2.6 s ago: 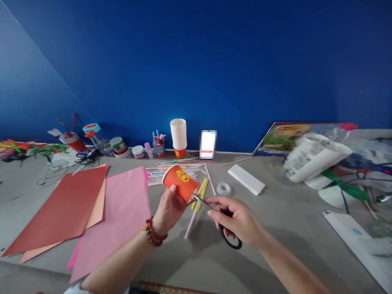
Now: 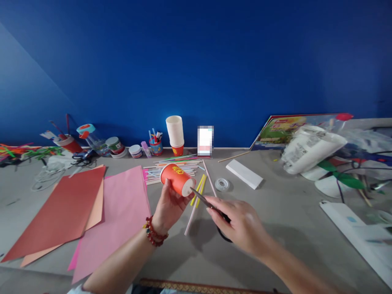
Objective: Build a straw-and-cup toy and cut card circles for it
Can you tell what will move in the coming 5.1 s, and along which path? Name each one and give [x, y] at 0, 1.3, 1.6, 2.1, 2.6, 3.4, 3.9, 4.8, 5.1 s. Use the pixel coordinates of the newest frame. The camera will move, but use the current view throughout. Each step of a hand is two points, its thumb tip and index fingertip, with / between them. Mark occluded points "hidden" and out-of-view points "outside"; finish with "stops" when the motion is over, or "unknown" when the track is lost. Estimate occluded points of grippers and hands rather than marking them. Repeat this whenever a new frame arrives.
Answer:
red paper cup with gold lettering: [177, 180] [177, 180] [177, 180] [180, 180] [182, 181] [200, 201] [200, 203] [195, 201] [195, 199]
black-handled scissors: [216, 211] [195, 190] [212, 194] [233, 193] [246, 196] stops
yellow and pink straw bundle: [196, 202] [196, 202] [196, 202] [196, 202] [209, 195] [231, 180] [219, 177] [228, 192] [224, 192]
left hand: [171, 176]/[182, 173] [174, 176]/[182, 176] [173, 175]/[181, 175] [187, 189]/[173, 172] [189, 190]/[175, 172] [201, 217]/[197, 188] [201, 219]/[197, 189] [200, 217]/[189, 187] [199, 213]/[191, 186]
right hand: [212, 210]/[204, 200] [212, 196]/[199, 190] [219, 194]/[210, 187] [227, 188]/[226, 189] [199, 184]/[201, 183] [221, 193]/[219, 194] [219, 188]/[216, 187] [206, 197]/[206, 201] [206, 196]/[202, 196]

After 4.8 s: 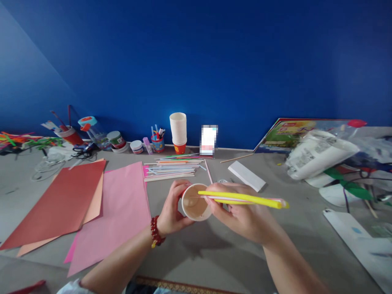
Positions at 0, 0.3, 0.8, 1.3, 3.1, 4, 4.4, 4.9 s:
red paper cup with gold lettering: [197, 203] [197, 200] [197, 199] [196, 190] stops
yellow and pink straw bundle: [239, 198] [233, 198] [228, 206] [231, 188] hidden [219, 171] [232, 180] [229, 183]
left hand: [200, 218]/[191, 188] [200, 215]/[193, 186] [201, 212]/[194, 186] [197, 205]/[190, 179] [187, 189]/[187, 178] [187, 187]/[188, 180] [185, 189]/[187, 179] [190, 201]/[190, 178]
right hand: [209, 199]/[208, 203] [208, 198]/[204, 198] [204, 201]/[205, 209] [207, 193]/[201, 194] unknown

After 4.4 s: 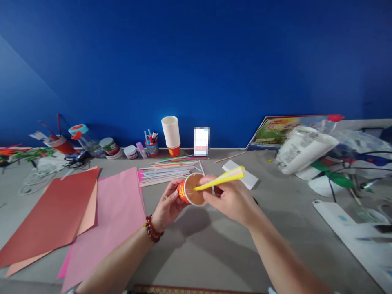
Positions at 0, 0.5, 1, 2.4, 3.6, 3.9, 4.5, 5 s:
red paper cup with gold lettering: [191, 189] [191, 190] [192, 189] [193, 200] [198, 216] [198, 214] [195, 218] [193, 213]
yellow and pink straw bundle: [219, 180] [215, 182] [212, 175] [209, 177] [208, 192] [211, 190] [207, 187] [211, 184]
left hand: [179, 191]/[181, 181] [185, 202]/[183, 180] [184, 200]/[187, 181] [192, 217]/[191, 188] [186, 235]/[199, 202] [187, 230]/[198, 197] [186, 228]/[197, 198] [184, 225]/[194, 194]
right hand: [204, 190]/[199, 188] [202, 190]/[198, 192] [201, 188]/[202, 192] [198, 189]/[198, 185] [200, 208]/[196, 203] [201, 199]/[198, 199] [195, 198]/[198, 200] [197, 195]/[199, 195]

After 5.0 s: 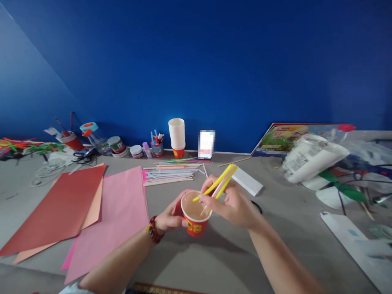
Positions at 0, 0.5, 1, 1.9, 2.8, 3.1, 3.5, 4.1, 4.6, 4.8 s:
red paper cup with gold lettering: [196, 216] [200, 215] [199, 216] [194, 204] [190, 200] [187, 196] [183, 195] stops
black-handled scissors: [256, 207] [256, 207] [256, 207] [248, 205] [229, 223] [226, 224] [214, 231] [213, 226] [216, 221] [217, 211]
yellow and pink straw bundle: [216, 187] [225, 203] [215, 207] [194, 188] [194, 188] [196, 181] [183, 171] [182, 170] [187, 171] [188, 172]
left hand: [187, 227]/[197, 196] [192, 235]/[199, 198] [192, 236]/[200, 199] [189, 221]/[191, 187] [191, 220]/[190, 183] [194, 214]/[184, 180] [191, 198]/[179, 176] [189, 195]/[175, 178] [187, 197]/[181, 178] [186, 197]/[181, 178]
right hand: [202, 198]/[203, 197] [208, 212]/[211, 209] [203, 214]/[206, 214] [252, 210]/[254, 210] [232, 239]/[237, 226] [225, 238]/[230, 231] [210, 238]/[220, 239] [207, 232]/[220, 236] [216, 225]/[223, 227] [225, 215]/[229, 219]

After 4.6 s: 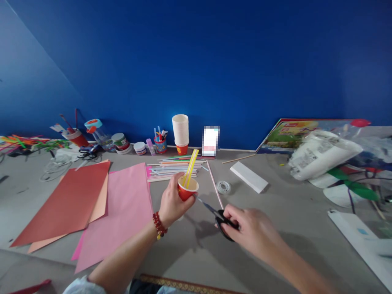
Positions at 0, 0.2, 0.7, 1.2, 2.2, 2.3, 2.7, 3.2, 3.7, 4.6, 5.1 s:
red paper cup with gold lettering: [187, 189] [187, 189] [184, 186] [186, 187] [183, 200] [179, 199] [182, 199] [185, 200] [185, 199] [185, 201] [183, 196]
black-handled scissors: [220, 217] [222, 207] [215, 216] [219, 212] [233, 215] [229, 216] [229, 214] [231, 217] [231, 212] [231, 214] [226, 211]
left hand: [191, 194]/[185, 174] [190, 194]/[185, 175] [191, 191]/[181, 173] [191, 192]/[183, 174] [171, 185]/[193, 181] [166, 182]/[192, 178] [171, 184]/[193, 172] [182, 195]/[194, 176] [187, 190]/[195, 183] [184, 186]/[198, 184] [185, 195]/[187, 175]
right hand: [220, 222]/[228, 223] [230, 212]/[234, 216] [214, 214]/[219, 229] [224, 216]/[228, 215] [232, 223]/[241, 225] [231, 223]/[238, 224] [234, 222]/[236, 221] [239, 222]/[243, 222] [238, 214]/[246, 220] [234, 216]/[246, 220] [227, 208]/[233, 226]

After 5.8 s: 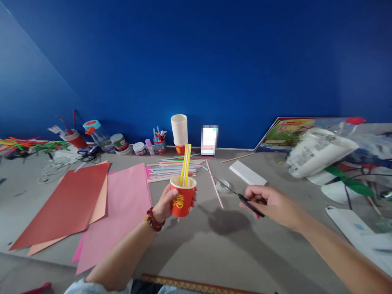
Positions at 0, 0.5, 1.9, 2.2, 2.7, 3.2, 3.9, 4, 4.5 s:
red paper cup with gold lettering: [183, 196] [187, 200] [199, 203] [196, 203] [191, 203] [192, 202] [196, 209] [197, 210] [196, 213]
black-handled scissors: [241, 198] [235, 208] hidden hidden hidden hidden hidden hidden hidden
yellow and pink straw bundle: [185, 167] [183, 171] [203, 201] [197, 198] [190, 199] [192, 203] [195, 209] stops
left hand: [177, 188]/[191, 173] [179, 201]/[193, 177] [209, 229]/[202, 186] [202, 231]/[197, 185] [199, 231]/[195, 186] [197, 230]/[192, 184] [201, 239]/[200, 190] [201, 238]/[200, 191] [201, 247]/[198, 193]
right hand: [239, 204]/[249, 211] [244, 210]/[244, 211] [208, 189]/[206, 194] [208, 191]/[203, 195] [197, 193]/[198, 199] [201, 191]/[199, 195] [211, 203]/[211, 210] [211, 203]/[211, 209] [214, 207]/[212, 212]

